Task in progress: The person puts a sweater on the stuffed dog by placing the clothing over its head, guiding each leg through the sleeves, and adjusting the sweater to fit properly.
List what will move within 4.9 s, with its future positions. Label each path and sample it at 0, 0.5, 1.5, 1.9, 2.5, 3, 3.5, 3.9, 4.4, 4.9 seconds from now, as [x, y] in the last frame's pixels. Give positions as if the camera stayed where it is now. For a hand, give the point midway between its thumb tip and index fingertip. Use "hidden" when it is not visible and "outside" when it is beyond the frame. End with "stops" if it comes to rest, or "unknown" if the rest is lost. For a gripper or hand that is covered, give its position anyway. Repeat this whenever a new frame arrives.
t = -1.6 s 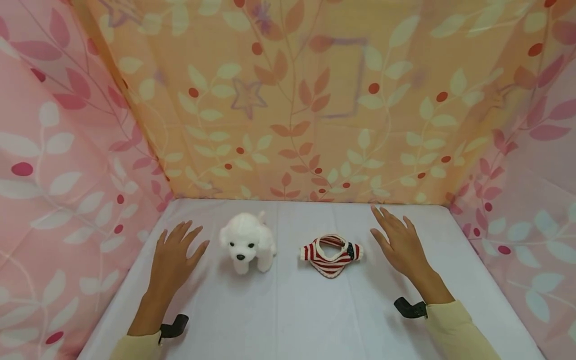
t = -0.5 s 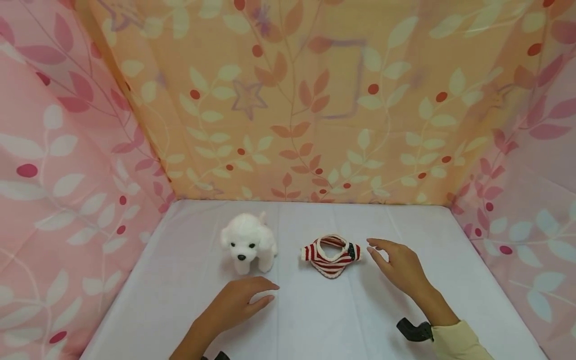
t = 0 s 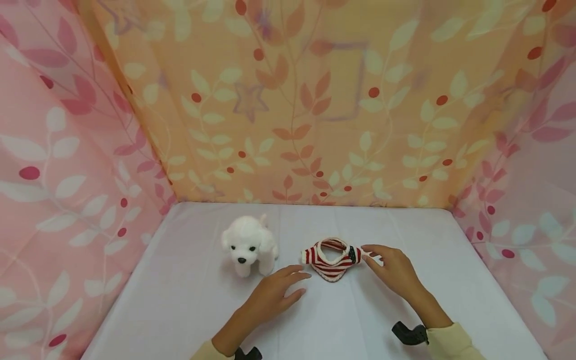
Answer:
red and white striped sweater: [332, 260] [333, 260] [333, 260] [333, 263] [331, 260] [321, 252] [294, 241] [266, 234] [250, 229] [247, 230]
left hand: [307, 285] [313, 259] [320, 253] [319, 255] [317, 251] [305, 242] [274, 230] [246, 222] [227, 218] [224, 219]
right hand: [363, 255] [357, 255] [348, 255] [348, 259] [345, 250] [338, 242] [314, 232] [286, 223] [266, 216] [265, 212]

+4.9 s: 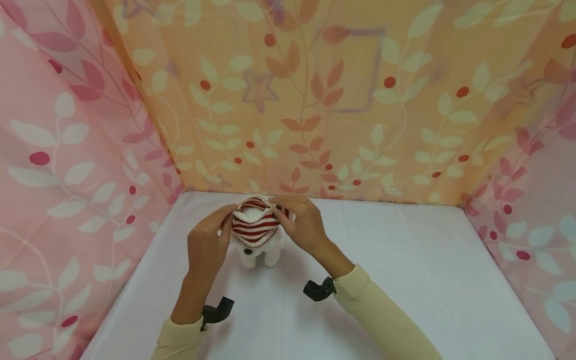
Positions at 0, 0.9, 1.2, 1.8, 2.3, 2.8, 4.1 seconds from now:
left hand: [232, 212] [213, 207] [227, 223] [231, 221] [226, 234] [225, 238] [245, 248]
right hand: [273, 205] [278, 228] [276, 228] [278, 226] [282, 238] [279, 241] [269, 248]

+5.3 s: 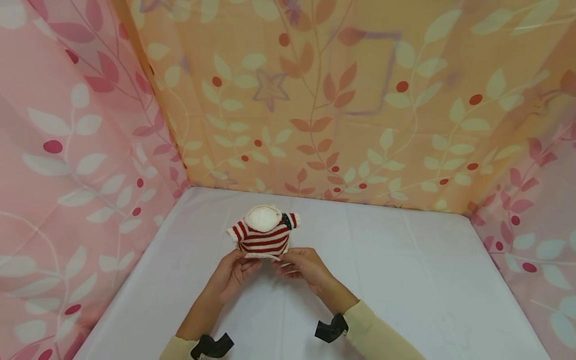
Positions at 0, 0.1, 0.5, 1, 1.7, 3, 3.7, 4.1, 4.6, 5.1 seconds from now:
red and white striped sweater: [265, 238] [264, 238] [266, 244] [269, 246] [266, 245] [266, 247] [266, 250] stops
left hand: [248, 249] [248, 249] [249, 251] [248, 248] [243, 246] [256, 222] [260, 226] [258, 230] stops
right hand: [275, 260] [275, 261] [279, 263] [281, 263] [283, 262] [271, 219] [271, 225] [270, 228] [270, 231] [269, 233]

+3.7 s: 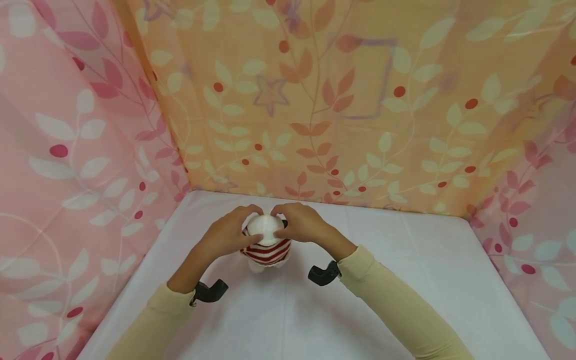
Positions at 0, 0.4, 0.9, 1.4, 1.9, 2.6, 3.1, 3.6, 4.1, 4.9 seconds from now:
left hand: [260, 229] [259, 232] [260, 237] [260, 237] [257, 231] [249, 229] [249, 238] [253, 243] [256, 243] [246, 231]
right hand: [271, 228] [270, 230] [270, 233] [270, 235] [271, 231] [278, 230] [281, 236] [285, 238] [287, 238] [289, 221]

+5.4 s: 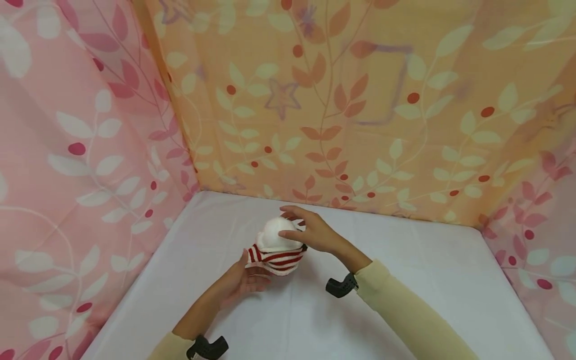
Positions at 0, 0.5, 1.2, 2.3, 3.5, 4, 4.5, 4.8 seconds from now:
white stuffed dog: [278, 240] [278, 241] [280, 247] [280, 248] [278, 245] [287, 242] [305, 258] [315, 271]
red and white striped sweater: [278, 259] [277, 260] [278, 270] [279, 269] [282, 265] [288, 256] [305, 258] [312, 257]
left hand: [256, 254] [274, 268] [280, 292] [265, 276] [265, 252] [274, 264] [290, 276] [297, 282]
right hand: [278, 223] [274, 231] [274, 231] [276, 227] [288, 245] [301, 252] [322, 262] [330, 269]

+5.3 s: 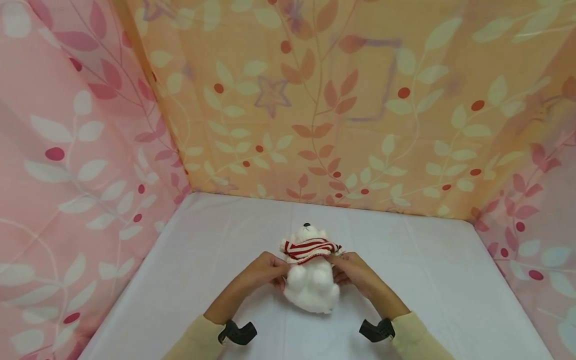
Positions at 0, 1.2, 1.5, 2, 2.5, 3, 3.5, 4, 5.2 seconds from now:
left hand: [291, 277] [294, 262] [294, 260] [301, 271] [302, 273] [299, 266] [310, 268] [313, 271] [293, 256]
right hand: [326, 266] [303, 280] [301, 272] [309, 269] [313, 264] [313, 253] [314, 254] [315, 251] [317, 250]

